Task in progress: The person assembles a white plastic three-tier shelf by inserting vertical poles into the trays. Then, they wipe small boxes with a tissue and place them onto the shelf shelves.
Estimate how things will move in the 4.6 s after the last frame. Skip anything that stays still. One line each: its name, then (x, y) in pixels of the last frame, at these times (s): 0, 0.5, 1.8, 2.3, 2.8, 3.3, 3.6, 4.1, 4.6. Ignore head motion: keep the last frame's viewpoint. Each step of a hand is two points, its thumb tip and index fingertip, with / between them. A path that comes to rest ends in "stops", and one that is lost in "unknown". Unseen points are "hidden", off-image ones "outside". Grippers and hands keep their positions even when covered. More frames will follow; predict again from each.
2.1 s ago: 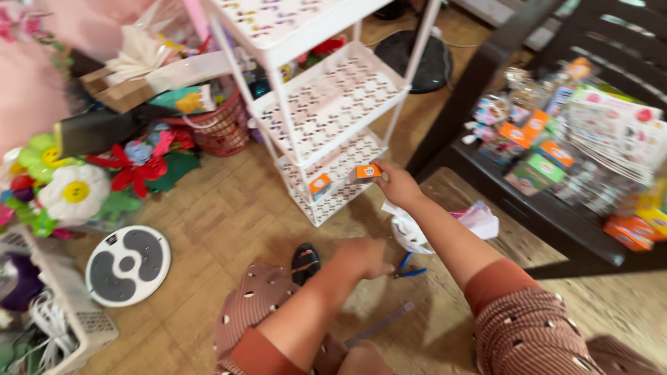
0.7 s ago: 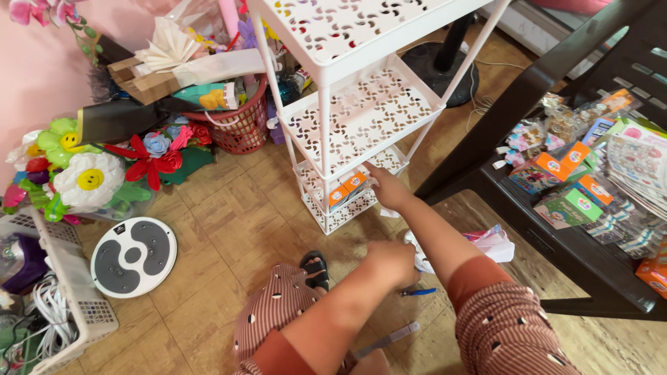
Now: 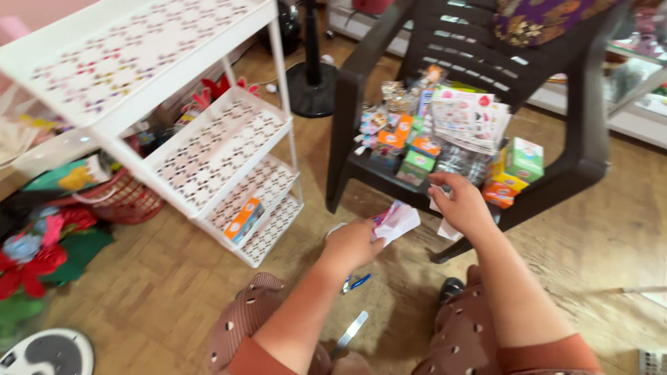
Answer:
green small box: (416, 167) (420, 170) (396, 208) (392, 206) (395, 210) (393, 200) (399, 221) (412, 224) (401, 212)
white tissue: (444, 214) (435, 211) (414, 212) (405, 214) (413, 211) (404, 221) (413, 212) (423, 205) (428, 201)
left hand: (383, 242)/(374, 229) (401, 214)/(389, 188) (406, 227)/(396, 189) (402, 225)/(394, 185) (404, 228)/(401, 189) (405, 224)/(397, 182) (411, 241)/(404, 199) (418, 261)/(405, 189) (393, 202)/(403, 185)
right hand: (430, 190)/(432, 175) (422, 178)/(433, 157) (408, 208)/(402, 197) (405, 205)/(400, 194) (409, 208)/(403, 196) (411, 221)/(403, 209) (408, 210)/(405, 197) (413, 194)/(415, 188) (425, 191)/(430, 182)

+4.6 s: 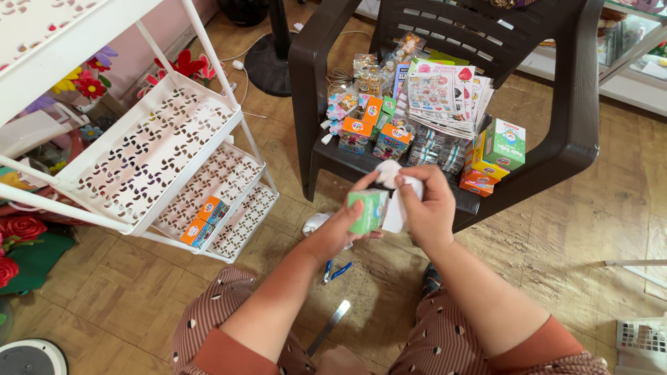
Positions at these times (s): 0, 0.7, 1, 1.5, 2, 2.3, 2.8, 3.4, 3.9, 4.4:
green small box: (367, 211) (353, 194) (345, 182) (353, 184) (339, 176) (326, 179) (308, 192) (231, 181) (216, 197) (217, 199)
white tissue: (397, 196) (364, 173) (352, 196) (369, 192) (359, 200) (367, 171) hidden hidden hidden hidden
left hand: (356, 201)/(371, 178) (334, 174)/(368, 167) (324, 173)/(361, 174) (335, 177)/(350, 173) (314, 183)/(322, 169) (326, 181)/(322, 170) (305, 187)/(312, 177) (305, 199)/(289, 176) (297, 203)/(286, 184) (298, 203)/(292, 190)
right hand: (394, 185)/(399, 175) (371, 202)/(361, 174) (359, 222)/(338, 193) (373, 196)/(369, 162) (357, 207)/(346, 188) (367, 188)/(367, 173) (319, 215)/(328, 176) (238, 193)/(255, 165) (240, 206)/(234, 177) (246, 197)/(226, 186)

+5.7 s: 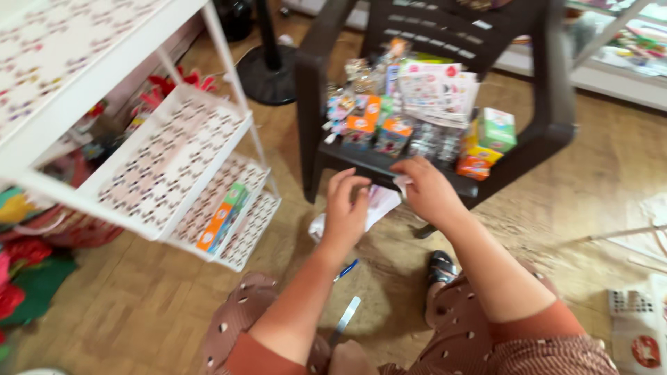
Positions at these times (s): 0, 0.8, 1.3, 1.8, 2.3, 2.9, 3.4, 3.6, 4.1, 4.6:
yellow small box: (475, 147) (477, 148) (445, 146) (367, 220) (384, 207) (385, 188) (370, 199) (359, 197) (340, 207) (350, 202)
green and white small box: (497, 129) (496, 132) (464, 130) (375, 180) (439, 163) (490, 132) (492, 147) stops
white tissue: (401, 183) (438, 192) (461, 197) (402, 204) (455, 217) (471, 157) (377, 202) (371, 206) (374, 185) (353, 221)
left hand: (364, 190)/(365, 183) (357, 199)/(361, 194) (364, 199)/(365, 191) (345, 187)/(367, 187) (360, 181)/(379, 181) (354, 176)/(382, 160) (355, 201)/(365, 174) (348, 201)/(356, 175) (302, 189)/(336, 171) (321, 175)/(360, 173)
right hand: (413, 185)/(399, 171) (464, 157)/(500, 136) (456, 158)/(477, 139) (384, 207)/(389, 191) (439, 173)/(457, 162) (476, 160)/(479, 143) (372, 193)/(370, 178) (360, 197)/(364, 187) (371, 169)/(375, 163) (350, 213)/(354, 201)

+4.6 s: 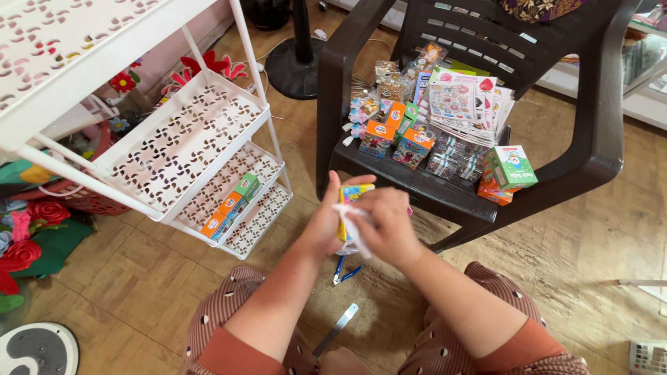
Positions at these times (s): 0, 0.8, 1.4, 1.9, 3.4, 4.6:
yellow small box: (353, 205) (371, 197) (372, 201) (376, 209) (363, 189) (362, 202)
white tissue: (352, 226) (397, 220) (372, 242) (375, 228) (365, 218) (387, 216)
left hand: (328, 174)/(369, 177) (359, 177)/(371, 174) (353, 185)/(376, 182) (366, 193)/(392, 191) (342, 179)/(366, 177) (342, 185)/(378, 186)
right hand: (350, 218)/(356, 206) (397, 210)/(403, 201) (373, 239)/(373, 226) (375, 222)/(380, 210) (366, 229)/(370, 219) (370, 235)/(381, 192)

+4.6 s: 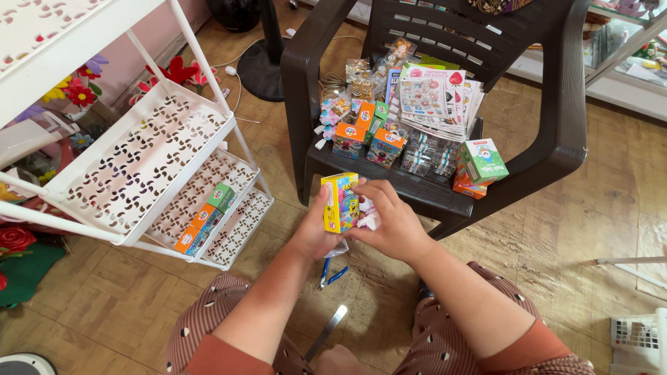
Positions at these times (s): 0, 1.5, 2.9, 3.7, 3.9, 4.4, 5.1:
yellow small box: (340, 202) (233, 181) (243, 176) stops
green and white small box: (484, 161) hidden hidden (488, 156) (495, 160) (367, 284) (334, 255)
white tissue: (367, 215) hidden hidden hidden hidden (409, 254) (313, 265)
left hand: (320, 186)/(357, 184) (304, 262)/(300, 252) (283, 225)/(260, 223) (355, 235)/(350, 226) (355, 238)/(350, 229) (334, 235)/(369, 247) (307, 235)/(338, 231)
right hand: (351, 234)/(359, 190) (255, 174)/(242, 167) (289, 199)/(286, 187) (474, 169)/(521, 145) (480, 169)/(516, 142) (392, 275)/(368, 235) (331, 276)/(322, 275)

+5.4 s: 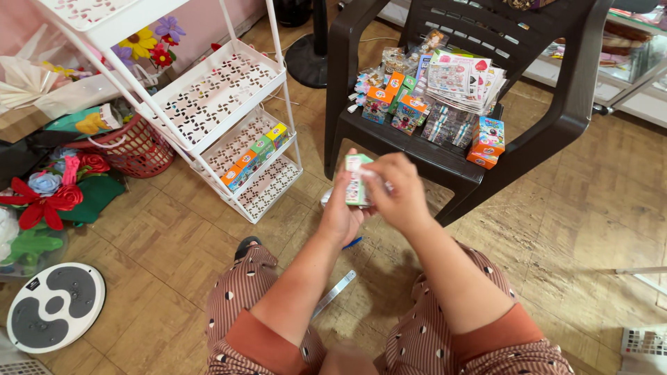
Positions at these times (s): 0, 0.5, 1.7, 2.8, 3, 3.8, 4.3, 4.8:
green and white small box: (359, 179) (366, 180) (363, 168) (352, 163) (348, 161) (326, 156) (360, 183) (360, 167)
white tissue: (369, 175) (374, 165) (391, 150) (368, 155) (364, 152) (354, 182) (373, 155) (383, 160)
left hand: (342, 173)/(352, 152) (372, 182)/(365, 153) (366, 164)/(375, 152) (346, 147)/(352, 142) (337, 146)/(344, 145) (315, 145)/(333, 137) (342, 154)/(362, 157) (357, 152)/(352, 144)
right hand: (368, 179)/(365, 169) (373, 170)/(371, 157) (390, 144)/(399, 139) (365, 157)/(371, 149) (363, 158)/(369, 149) (357, 175)/(356, 167) (374, 160)/(378, 155) (371, 169)/(372, 144)

